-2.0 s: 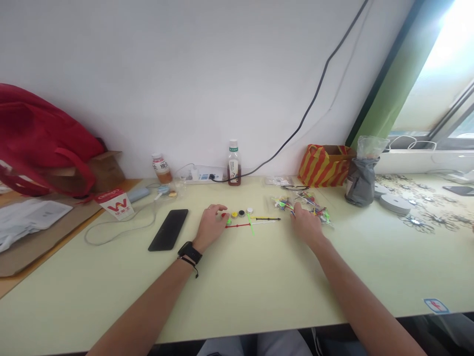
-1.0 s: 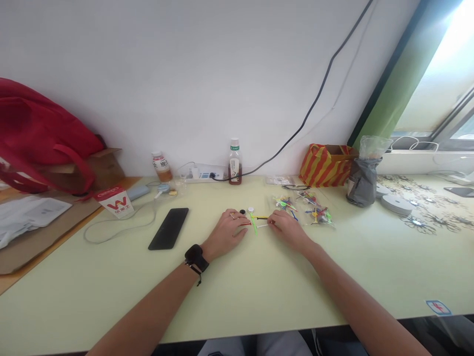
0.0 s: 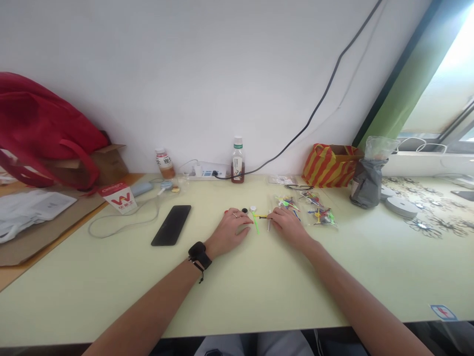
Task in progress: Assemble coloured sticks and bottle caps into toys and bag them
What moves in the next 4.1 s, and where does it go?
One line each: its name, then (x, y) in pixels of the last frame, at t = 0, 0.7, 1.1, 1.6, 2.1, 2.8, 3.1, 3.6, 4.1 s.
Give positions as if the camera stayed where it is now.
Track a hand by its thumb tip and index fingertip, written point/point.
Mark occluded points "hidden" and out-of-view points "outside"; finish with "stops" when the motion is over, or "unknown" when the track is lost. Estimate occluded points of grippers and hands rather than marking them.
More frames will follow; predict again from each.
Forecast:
white stick: (270, 223) (260, 230) (266, 219) (265, 217) (262, 216) (263, 220) (263, 222) (263, 225) (259, 226)
white cap: (253, 208) (253, 208) (253, 208) (253, 208) (253, 208) (253, 208) (253, 208) (255, 219) (251, 229)
right hand: (273, 220)/(268, 222) (266, 227)/(264, 229) (271, 222)/(267, 224) (274, 219)/(265, 218) (268, 220)/(256, 212) (265, 224)/(255, 219) (266, 224)/(255, 218) (263, 227)/(266, 235) (264, 226)/(274, 232)

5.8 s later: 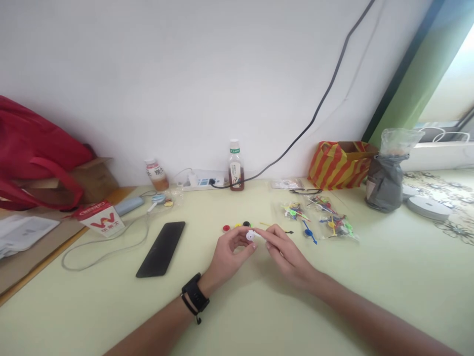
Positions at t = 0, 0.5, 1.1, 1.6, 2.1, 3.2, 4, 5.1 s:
white stick: (259, 236) (250, 247) (264, 249) (269, 254) (266, 252) (262, 249) (262, 251) (260, 247)
white cap: (250, 235) (255, 244) (260, 248) (264, 257) (262, 241) (259, 239) (260, 244) (266, 250)
left hand: (257, 246)/(256, 234) (262, 249)/(265, 242) (263, 254)/(262, 248) (269, 263)/(266, 261) (262, 248)/(260, 240) (259, 244)/(257, 237) (260, 246)/(257, 239) (244, 235)/(247, 232)
right hand: (269, 244)/(252, 236) (267, 248)/(255, 234) (268, 233)/(266, 235) (267, 234)/(267, 241) (275, 229)/(268, 219) (270, 237)/(266, 228) (262, 245)/(263, 245) (272, 246)/(272, 252)

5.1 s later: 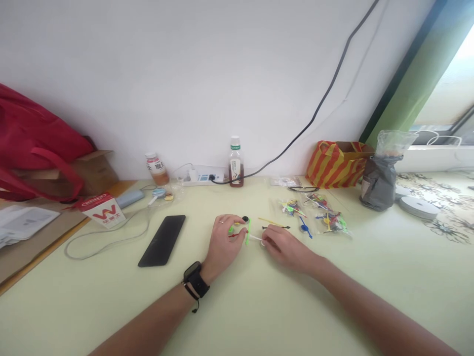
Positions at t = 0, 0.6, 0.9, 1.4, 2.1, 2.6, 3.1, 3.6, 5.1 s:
white stick: (258, 239) (286, 234) (294, 235) (308, 235) stops
white cap: (263, 242) (282, 239) (292, 237) (307, 234) stops
black stick: (276, 227) (276, 227) (276, 227) (263, 229) (269, 224) (269, 228) (265, 226) (260, 222) (263, 231)
black cap: (245, 219) (245, 219) (245, 219) (245, 219) (245, 219) (245, 219) (245, 219) hidden (254, 231)
red stick: (236, 234) (236, 234) (236, 234) (236, 234) (258, 237) (255, 235) (238, 224) stops
green stick: (248, 232) (248, 231) (248, 230) (248, 228) (264, 266) hidden hidden hidden hidden
left hand: (242, 229)/(245, 225) (246, 239)/(251, 239) (239, 239)/(249, 232) (239, 239)/(247, 234) (257, 263)/(270, 265) (241, 239)/(257, 239) (245, 240)/(252, 239) (250, 239)/(254, 223) (265, 247)/(261, 228)
right hand: (269, 239)/(269, 244) (299, 239)/(295, 240) (299, 230)/(288, 227) (273, 231)/(272, 236) (276, 233)/(271, 227) (274, 233)/(270, 228) (275, 232)/(267, 229) (276, 234)/(266, 234) (264, 231)/(265, 235)

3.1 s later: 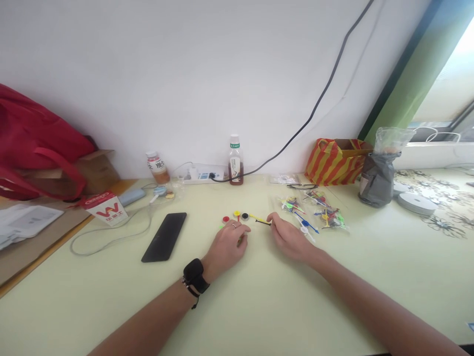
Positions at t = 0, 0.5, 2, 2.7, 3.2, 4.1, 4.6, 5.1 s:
black stick: (264, 222) (259, 219) (262, 227) (261, 231) stops
black cap: (245, 216) hidden (253, 227) (254, 229) (257, 234) (256, 229) stops
left hand: (245, 236)/(251, 235) (249, 236)/(253, 219) (264, 242)/(260, 224) (257, 236)/(259, 227) (260, 240)/(262, 234) (257, 234)/(255, 228) stops
right hand: (274, 228)/(267, 226) (275, 230)/(265, 230) (263, 227)/(263, 231) (265, 228)/(269, 229) (265, 225)/(264, 224) (269, 226)/(264, 207) (265, 225)/(274, 236) (260, 232)/(263, 236)

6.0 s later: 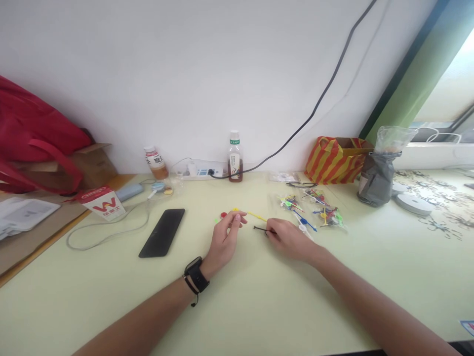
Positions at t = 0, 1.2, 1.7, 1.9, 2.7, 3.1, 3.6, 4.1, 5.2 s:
black stick: (262, 229) (288, 219) (296, 223) stops
red stick: (237, 219) (237, 219) (254, 236) (257, 243) (258, 242) (257, 243) (265, 235) (267, 231) (260, 230)
red cap: (223, 215) (222, 214) (247, 228) (247, 230) (252, 234) (248, 229) (252, 232) (253, 233) (253, 227)
left hand: (240, 217)/(248, 217) (226, 214)/(226, 209) (244, 230)/(249, 229) (243, 227)/(249, 231) (252, 238)/(256, 238) (252, 234)/(254, 229) (258, 238)/(262, 230) (255, 237)/(258, 230) (252, 230)/(251, 225)
right hand: (273, 230)/(273, 234) (295, 224)/(292, 224) (268, 233)/(255, 225) (263, 238)/(253, 238) (265, 239)/(263, 244) (264, 235)/(258, 241) (262, 235)/(255, 235) (265, 229)/(259, 225) (267, 221)/(267, 232)

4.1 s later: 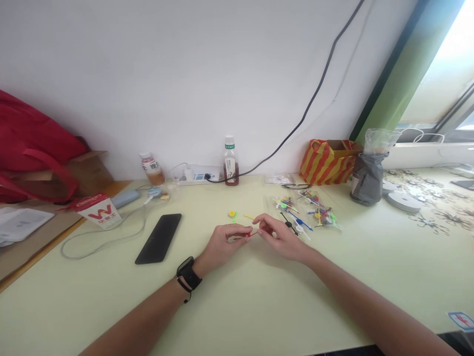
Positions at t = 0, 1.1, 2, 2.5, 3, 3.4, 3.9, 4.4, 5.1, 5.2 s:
red stick: (256, 231) (251, 232) (252, 233) (292, 192) (257, 230) (263, 230) (277, 219) (280, 220) (284, 222) (284, 222)
red cap: (249, 235) (248, 230) (250, 233) (290, 197) hidden hidden hidden hidden (286, 224) (286, 224)
green stick: (233, 223) (233, 223) (233, 223) (233, 223) (233, 223) (233, 223) (233, 223) (236, 230) (241, 240) (241, 241)
green cap: (227, 229) (227, 229) (227, 229) (227, 229) (227, 229) (227, 229) (236, 226) (239, 233) (247, 241) (247, 242)
left hand: (251, 240)/(254, 233) (248, 233)/(247, 228) (251, 239)/(249, 232) (238, 221)/(237, 216) (232, 222)/(234, 216) (227, 221)/(231, 215) (237, 229)/(239, 222) (246, 237)/(250, 232) (254, 245)/(257, 238) (254, 245)/(257, 240)
right hand: (261, 231)/(255, 227) (262, 223)/(263, 234) (253, 234)/(252, 235) (290, 203)/(288, 202) (266, 234)/(268, 238) (273, 233)/(274, 236) (287, 223)/(281, 222) (264, 236)/(259, 233) (261, 238)/(256, 242) (261, 238)/(257, 244)

